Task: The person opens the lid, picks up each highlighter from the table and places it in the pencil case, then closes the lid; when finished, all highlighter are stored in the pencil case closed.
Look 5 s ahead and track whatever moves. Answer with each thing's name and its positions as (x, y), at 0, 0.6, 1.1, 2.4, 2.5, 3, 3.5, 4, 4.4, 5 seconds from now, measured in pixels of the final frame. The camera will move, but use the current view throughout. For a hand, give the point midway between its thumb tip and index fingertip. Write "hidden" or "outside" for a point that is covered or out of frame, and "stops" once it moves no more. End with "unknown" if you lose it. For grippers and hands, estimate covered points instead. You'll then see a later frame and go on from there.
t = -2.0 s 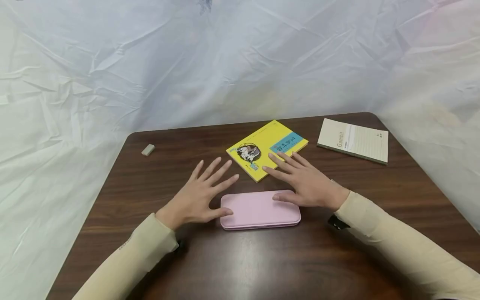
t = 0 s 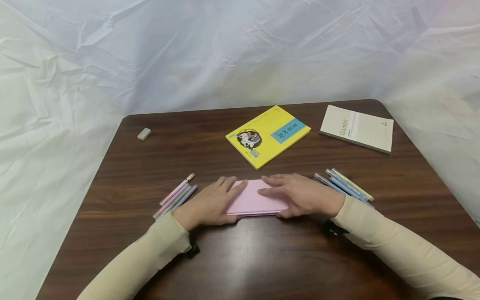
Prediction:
pink pencil case: (258, 197) (257, 197) (258, 198) (259, 187) stops
left hand: (246, 201) (245, 201) (242, 203) (231, 202) (233, 205) stops
right hand: (270, 206) (270, 204) (272, 202) (273, 154) (273, 155) (274, 155) (278, 156) (301, 162) (345, 184) (356, 202)

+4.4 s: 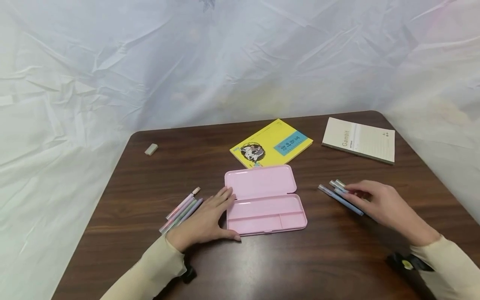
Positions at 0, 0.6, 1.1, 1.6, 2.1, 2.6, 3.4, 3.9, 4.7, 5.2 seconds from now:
blue highlighter: (341, 200) (341, 200) (340, 200) (339, 200) (336, 201) (324, 184) (277, 196) (260, 204) (251, 206) (250, 206)
right hand: (348, 194) (361, 212) (361, 214) (360, 216) (362, 212) (348, 196) (294, 203) (275, 207) (267, 209) (268, 209)

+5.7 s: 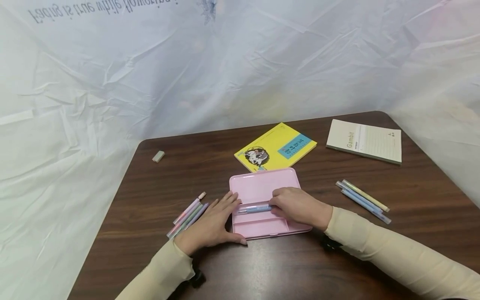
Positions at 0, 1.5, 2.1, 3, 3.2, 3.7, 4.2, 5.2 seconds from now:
blue highlighter: (365, 206) (365, 206) (365, 206) (365, 207) (365, 207) (364, 205) (354, 196) (281, 196)
right hand: (273, 213) (381, 198) (396, 216) (389, 221) (389, 221) (389, 219) (380, 210) (303, 203)

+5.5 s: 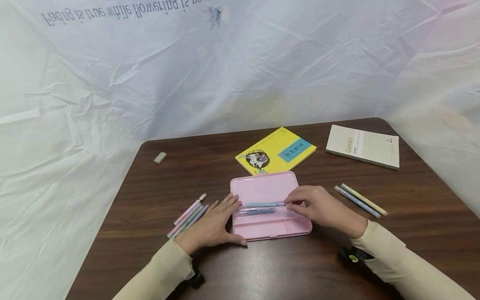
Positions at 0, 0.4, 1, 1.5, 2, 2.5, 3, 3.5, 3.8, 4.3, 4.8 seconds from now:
blue highlighter: (265, 204) (259, 212) (256, 215) stops
right hand: (288, 209) (278, 214) (273, 217) (274, 218) (273, 218) (275, 217) (299, 199) (334, 189) (347, 192) (375, 202) (378, 213)

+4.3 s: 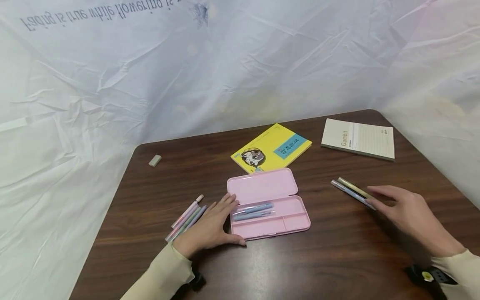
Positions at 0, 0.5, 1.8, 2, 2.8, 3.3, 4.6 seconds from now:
blue highlighter: (353, 195) (353, 195) (350, 197) (350, 196) (316, 177) (276, 194) (254, 219)
right hand: (372, 195) (376, 206) (374, 209) (374, 208) (342, 186) (299, 200) (271, 221)

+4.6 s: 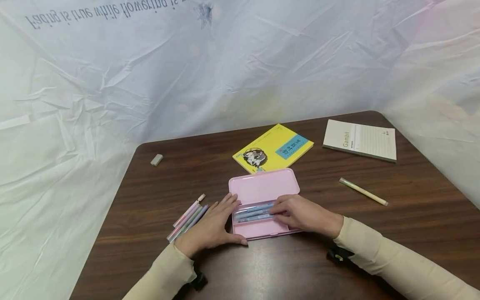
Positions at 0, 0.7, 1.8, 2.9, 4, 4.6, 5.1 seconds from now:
yellow highlighter: (364, 192) (364, 192) (364, 192) (364, 192) (367, 190) (354, 181) (312, 185)
right hand: (273, 220) (273, 220) (321, 190) (382, 195) (383, 202) (370, 192) (326, 192)

